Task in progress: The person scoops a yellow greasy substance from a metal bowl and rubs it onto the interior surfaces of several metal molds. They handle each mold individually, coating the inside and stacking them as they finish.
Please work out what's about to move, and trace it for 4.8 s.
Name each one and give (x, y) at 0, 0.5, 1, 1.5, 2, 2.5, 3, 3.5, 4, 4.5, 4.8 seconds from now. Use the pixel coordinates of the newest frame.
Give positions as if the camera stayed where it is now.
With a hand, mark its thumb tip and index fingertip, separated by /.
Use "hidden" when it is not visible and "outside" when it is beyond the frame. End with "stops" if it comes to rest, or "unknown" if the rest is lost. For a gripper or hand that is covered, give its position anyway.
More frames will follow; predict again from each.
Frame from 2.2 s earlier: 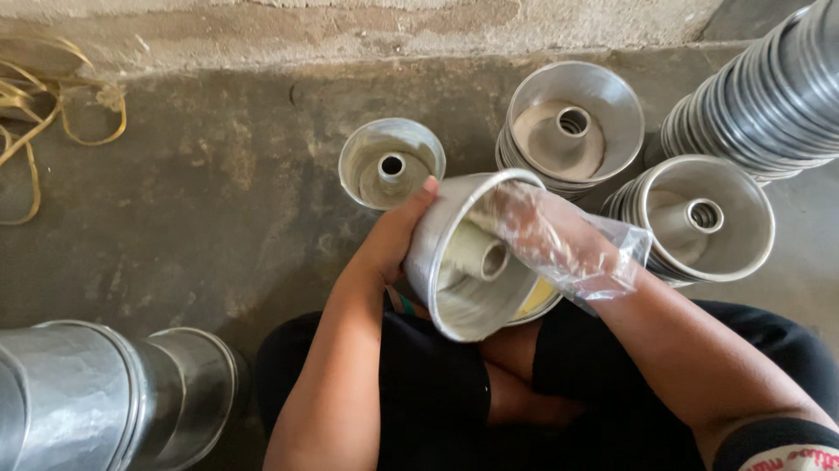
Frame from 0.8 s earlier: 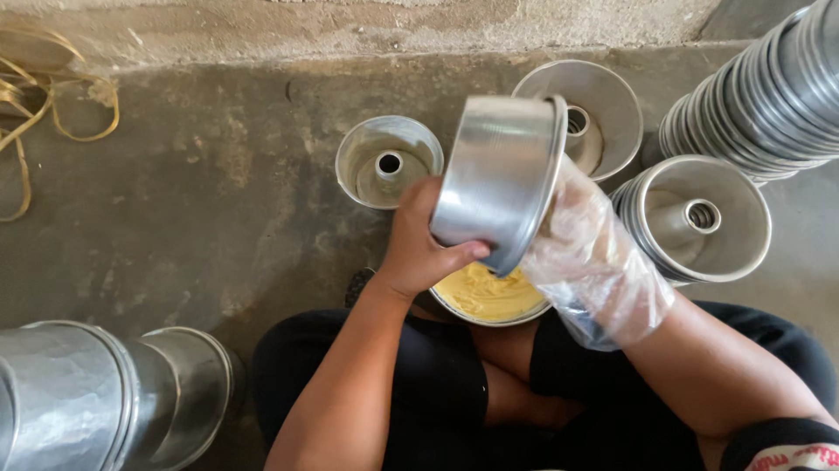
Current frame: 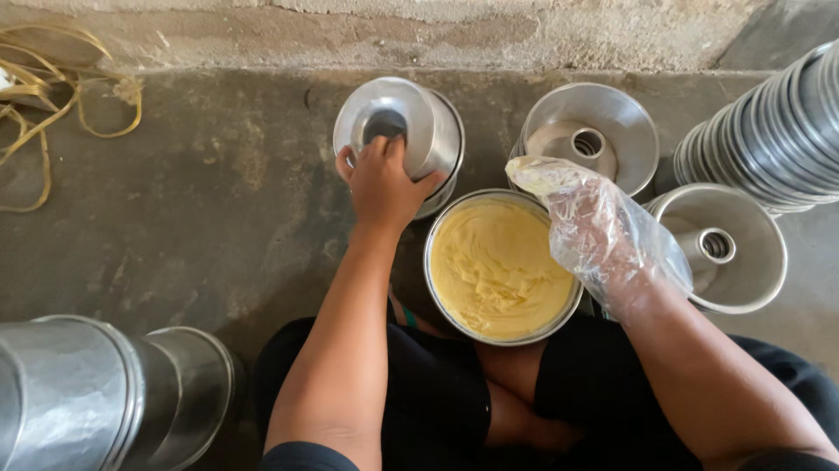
aluminium tube cake mold: (395, 133) (402, 149) (403, 158) stops
aluminium tube cake mold: (590, 143) (590, 143) (590, 143) (581, 141) (595, 132) (557, 196) (507, 236) (497, 255) (566, 248) (520, 238) (561, 242)
left hand: (443, 174)/(404, 140) (438, 193)/(421, 146) (466, 153)/(463, 134) (529, 133)/(508, 118) (529, 118)/(520, 126) (507, 231)/(469, 173) (493, 238)/(495, 220) (441, 198)/(486, 213) (531, 324)/(525, 257) (499, 247)/(506, 224) (535, 302)/(529, 249)
right hand: (541, 203)/(519, 176) (517, 195)/(493, 183) (547, 178)/(536, 156) (634, 126)/(625, 99) (643, 118)/(627, 98) (584, 154)/(561, 149) (515, 224)/(491, 205) (529, 214)/(501, 201) (570, 206)/(536, 178) (516, 220)/(495, 205) (561, 210)/(527, 187)

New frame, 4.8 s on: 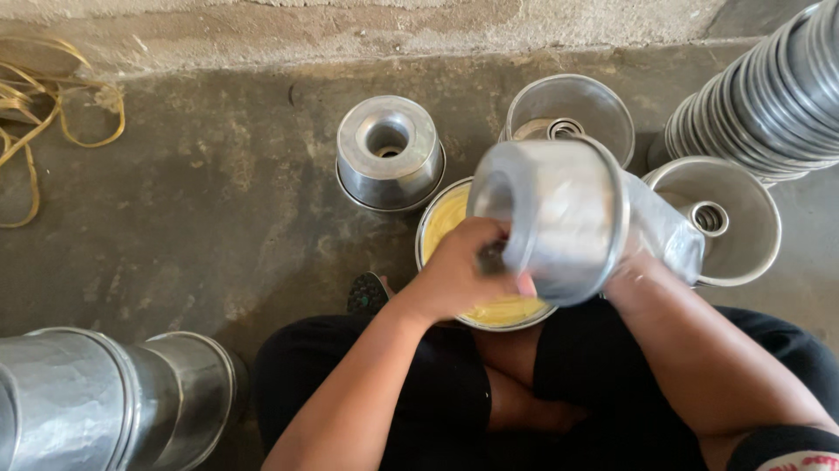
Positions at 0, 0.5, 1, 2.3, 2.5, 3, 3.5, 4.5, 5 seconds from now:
aluminium tube cake mold: (548, 221) (529, 193) (432, 147) (465, 186) (456, 181) (468, 197) (465, 195) (462, 186) (476, 209)
left hand: (525, 281)/(519, 230) (522, 258)/(514, 202) (334, 171)/(376, 141) (388, 193)/(427, 185) (371, 183)/(410, 163) (417, 199)/(434, 178) (412, 199)/(427, 181) (376, 188)/(414, 164) (395, 187)/(433, 173)
right hand: (546, 189)/(514, 168) (531, 164)/(508, 162) (516, 203)/(496, 208) (459, 248)/(440, 229) (483, 225)/(464, 211) (483, 224)/(464, 210) (470, 235)/(448, 225) (492, 218)/(479, 190) (510, 206)/(496, 182)

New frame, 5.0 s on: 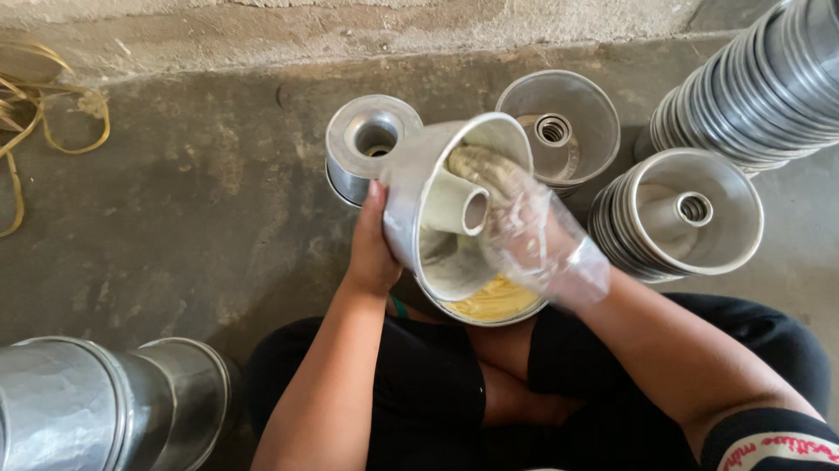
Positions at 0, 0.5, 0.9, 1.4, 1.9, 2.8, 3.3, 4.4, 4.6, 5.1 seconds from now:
aluminium tube cake mold: (455, 205) (452, 187) (444, 196) (470, 202) (532, 204) (493, 219) (502, 212) (453, 174) (486, 198) (437, 134)
left hand: (374, 186)/(413, 171) (355, 191)/(401, 164) (344, 175)/(393, 151) (404, 188)/(439, 188) (502, 263)/(505, 221) (474, 220)/(479, 199) (436, 204)/(469, 198) (384, 190)/(418, 174) (450, 207)/(463, 195) (416, 198)/(434, 167)
right hand: (491, 201)/(475, 177) (457, 248)/(436, 233) (490, 194)/(473, 173) (464, 234)/(448, 207) (522, 176)/(497, 158) (493, 219)/(477, 197) (509, 200)/(494, 183) (467, 225)/(450, 216) (494, 192)/(475, 176) (490, 151)/(474, 146)

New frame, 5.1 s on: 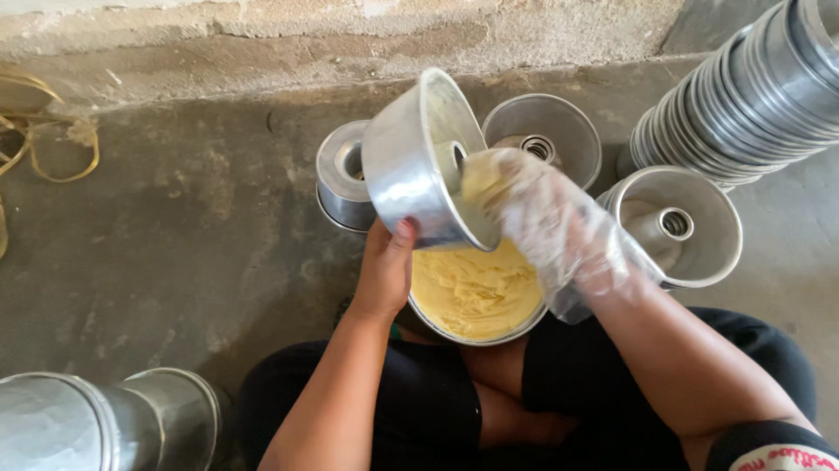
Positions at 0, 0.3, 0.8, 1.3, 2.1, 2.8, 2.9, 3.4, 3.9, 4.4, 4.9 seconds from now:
aluminium tube cake mold: (430, 164) (428, 155) (357, 131) (352, 139) (363, 133) stops
aluminium tube cake mold: (539, 149) (539, 149) (539, 149) (539, 149) (539, 149) (541, 140) (551, 132) (564, 180) (539, 244) (514, 252) (527, 245)
left hand: (411, 225)/(428, 195) (365, 202)/(381, 175) (304, 197)/(308, 176) (302, 194)/(308, 174) (502, 188)/(499, 175) (493, 151)/(477, 151) (497, 146)/(484, 148) (522, 229)/(494, 224) (522, 289)/(516, 262) (473, 242)/(486, 237) (488, 242)/(506, 233)
right hand: (480, 181)/(466, 175) (461, 169)/(454, 164) (359, 129)/(358, 114) (350, 134)/(352, 116) (561, 162)/(568, 145) (558, 149)/(568, 126) (563, 141)/(574, 116) (550, 145)/(539, 126) (508, 251)/(491, 219) (513, 242)/(492, 219) (518, 243)/(490, 220)

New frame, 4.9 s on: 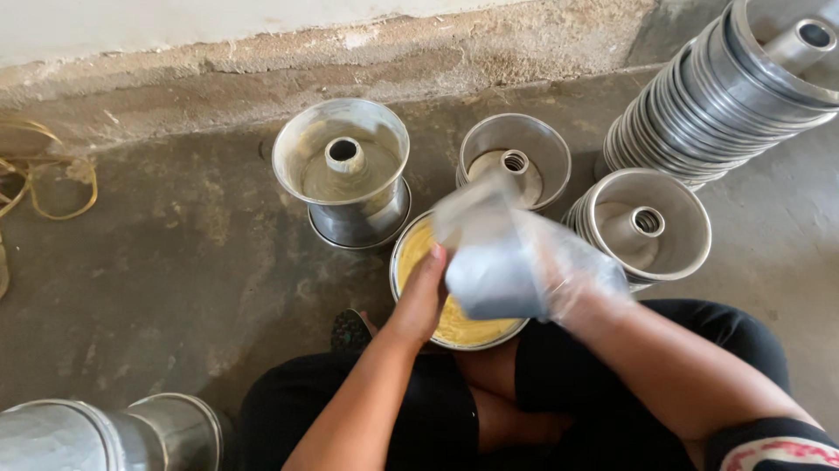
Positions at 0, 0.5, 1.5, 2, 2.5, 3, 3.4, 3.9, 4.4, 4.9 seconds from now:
aluminium tube cake mold: (490, 249) (443, 212) (408, 223) (417, 229) (424, 235) (405, 232) (411, 229) (427, 219) (416, 248) (404, 235)
left hand: (454, 248)/(475, 238) (446, 269)/(436, 231) (303, 250)/(359, 207) (326, 255)/(375, 214) (354, 268)/(390, 232) (316, 244)/(363, 212) (331, 239)/(371, 225) (438, 294)/(414, 227) (345, 242)/(383, 217) (358, 259)/(378, 229)
right hand: (483, 247)/(458, 227) (482, 205)/(467, 185) (493, 179)/(480, 161) (454, 267)/(438, 252) (425, 315)/(407, 300) (441, 281)/(427, 270) (430, 300)/(415, 292) (447, 284)/(428, 255) (450, 251)/(436, 222) (419, 325)/(398, 309)

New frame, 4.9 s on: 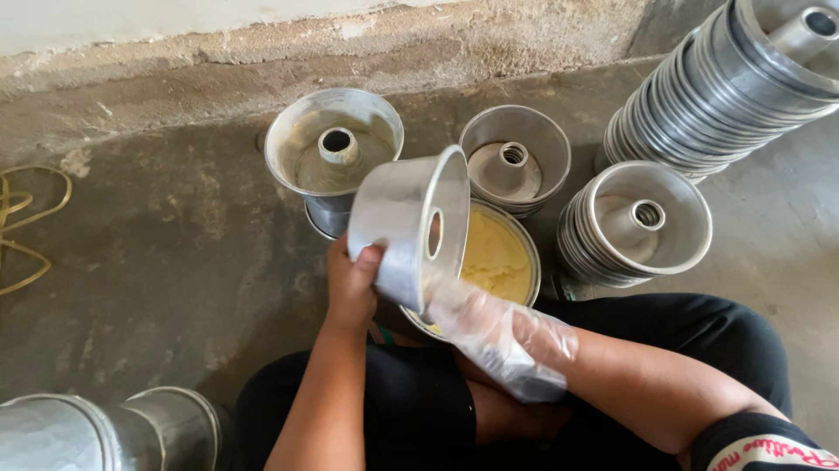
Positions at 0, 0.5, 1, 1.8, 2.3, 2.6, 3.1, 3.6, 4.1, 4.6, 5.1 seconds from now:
aluminium tube cake mold: (410, 228) (426, 244) (416, 230) (471, 242) (460, 249) (476, 244) (443, 235) (442, 232) (436, 234) (450, 229) (435, 243)
left hand: (364, 251)/(384, 221) (353, 218)/(396, 211) (340, 231)/(378, 204) (446, 283)/(449, 250) (399, 238)/(432, 231) (401, 242)/(442, 228) (353, 229)/(398, 211) (344, 245)/(398, 216) (343, 243)/(390, 214) (450, 280)/(436, 223) (389, 238)/(409, 222)
right hand: (424, 319)/(403, 302) (473, 207)/(457, 191) (457, 230)/(439, 224) (495, 191)/(470, 182) (477, 231)/(454, 222) (521, 200)/(498, 180) (453, 301)/(433, 284) (448, 317)/(425, 294) (470, 313)/(443, 291) (477, 284)/(455, 251) (459, 280)/(432, 254)

